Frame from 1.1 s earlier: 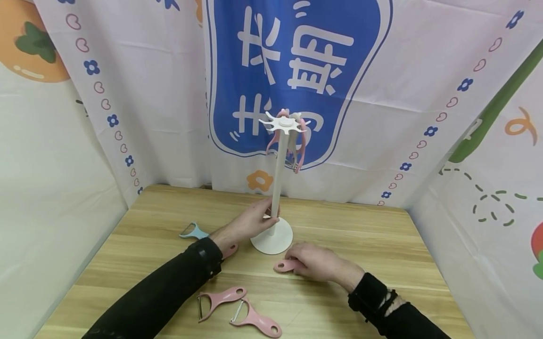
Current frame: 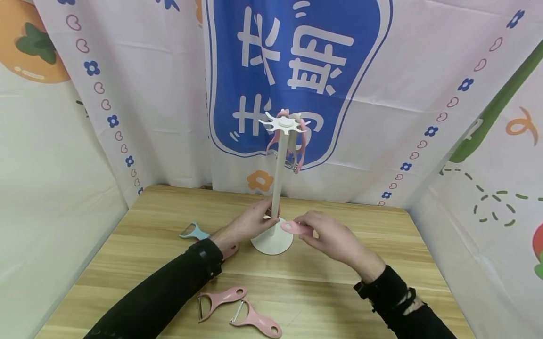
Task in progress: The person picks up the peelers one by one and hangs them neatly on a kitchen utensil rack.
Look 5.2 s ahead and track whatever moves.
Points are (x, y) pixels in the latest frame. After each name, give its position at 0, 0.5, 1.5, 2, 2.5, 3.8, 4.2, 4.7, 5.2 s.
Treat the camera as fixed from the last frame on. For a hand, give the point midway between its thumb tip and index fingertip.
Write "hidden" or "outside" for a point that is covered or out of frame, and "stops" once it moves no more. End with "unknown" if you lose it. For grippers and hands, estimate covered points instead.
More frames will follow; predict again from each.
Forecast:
pink peeler: (300, 229) (308, 213) (320, 179) (321, 162) (316, 151) (303, 151) (304, 151) (311, 151) (313, 151)
right hand: (290, 231) (297, 213) (311, 179) (313, 161) (307, 150) (294, 155) (296, 156) (303, 157) (306, 159)

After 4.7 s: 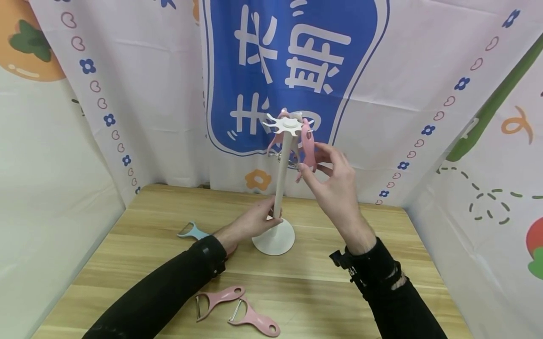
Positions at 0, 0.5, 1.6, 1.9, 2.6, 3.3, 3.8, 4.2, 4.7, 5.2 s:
light blue peeler: (193, 232) (193, 232) (193, 232) (193, 232) (193, 232) (193, 232) (202, 236) (204, 234) (211, 225) (220, 208)
left hand: (275, 216) (277, 215) (263, 217) (253, 214) (227, 211) (200, 233) (197, 237) (200, 237) (206, 226) (217, 208)
right hand: (300, 156) (303, 158) (295, 184) (286, 192) (269, 209) (268, 210) (270, 215) stops

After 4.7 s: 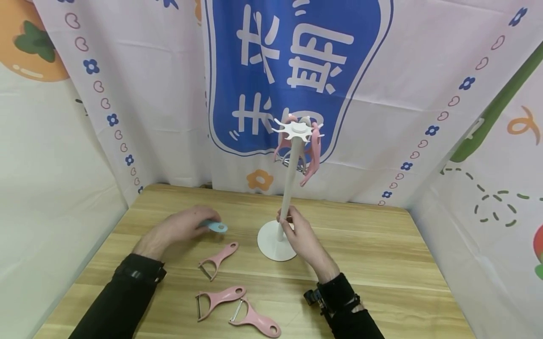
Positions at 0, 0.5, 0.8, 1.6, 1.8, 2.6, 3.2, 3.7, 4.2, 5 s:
light blue peeler: (211, 225) (220, 207) (224, 198) (231, 173) (236, 170) (246, 154) (255, 141) (264, 135) (268, 136) (272, 139)
left hand: (208, 226) (218, 208) (222, 198) (229, 169) (233, 166) (243, 150) (252, 137) (261, 131) (265, 131) (270, 135)

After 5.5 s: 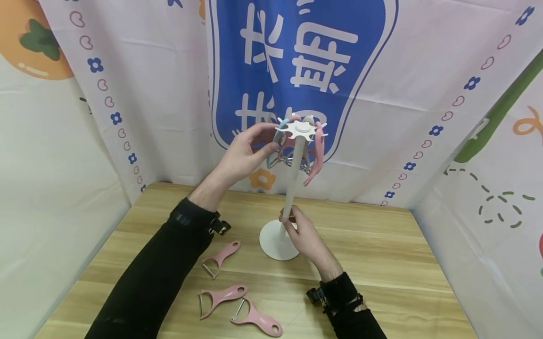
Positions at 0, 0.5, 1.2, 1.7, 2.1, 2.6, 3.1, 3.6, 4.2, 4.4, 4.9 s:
pink peeler: (221, 257) (221, 257) (221, 257) (221, 257) (221, 257) (221, 257) (221, 257) (222, 255) (226, 246) (229, 240) (237, 222)
left hand: (272, 139) (259, 148) (247, 176) (245, 196) (243, 212) (237, 232) (227, 245) (220, 252) (222, 246) (226, 239) (239, 217)

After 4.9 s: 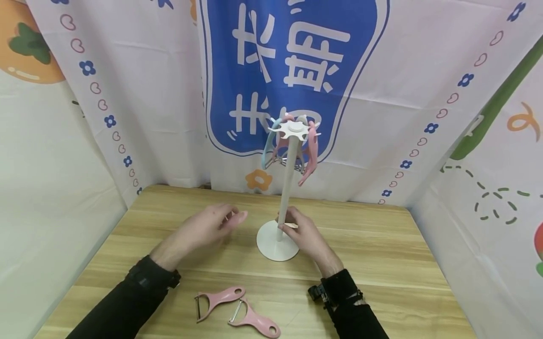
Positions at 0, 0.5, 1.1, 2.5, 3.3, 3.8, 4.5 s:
pink peeler: (232, 223) (236, 204) (238, 189) (252, 154) (262, 145) (266, 146) (269, 149)
left hand: (235, 218) (233, 202) (233, 186) (245, 152) (255, 140) (259, 142) (263, 147)

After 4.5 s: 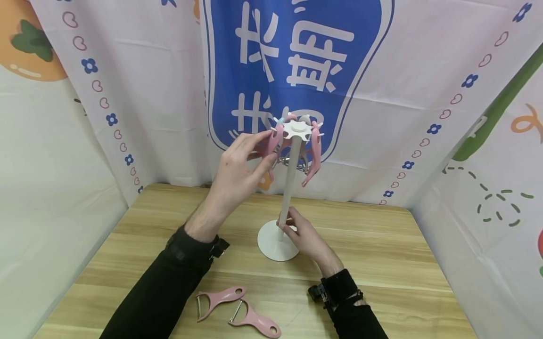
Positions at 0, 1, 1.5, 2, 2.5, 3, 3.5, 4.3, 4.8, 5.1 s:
pink peeler: (221, 299) (221, 299) (221, 299) (221, 299) (221, 299) (221, 297) (225, 292) (232, 280) (240, 260) (244, 250)
left hand: (266, 146) (251, 178) (251, 208) (250, 245) (235, 279) (219, 294) (217, 288) (226, 277) (244, 257) (246, 248)

